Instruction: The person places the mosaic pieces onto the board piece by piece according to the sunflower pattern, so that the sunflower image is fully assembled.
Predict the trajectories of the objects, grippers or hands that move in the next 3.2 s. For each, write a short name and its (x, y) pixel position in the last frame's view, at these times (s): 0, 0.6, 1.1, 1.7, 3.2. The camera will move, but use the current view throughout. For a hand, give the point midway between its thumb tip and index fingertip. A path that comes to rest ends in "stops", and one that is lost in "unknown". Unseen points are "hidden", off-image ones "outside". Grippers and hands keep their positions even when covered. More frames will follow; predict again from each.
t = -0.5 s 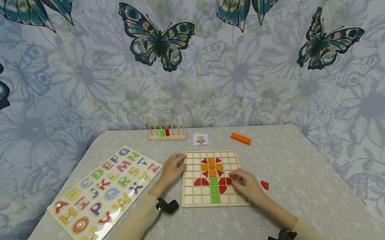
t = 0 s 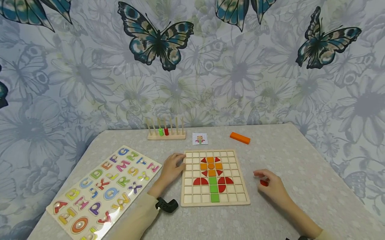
red quarter-circle mosaic piece: (264, 183) (263, 180) (261, 180) (253, 183) (206, 185)
right hand: (251, 179) (255, 178) (252, 180) (247, 183) (200, 185)

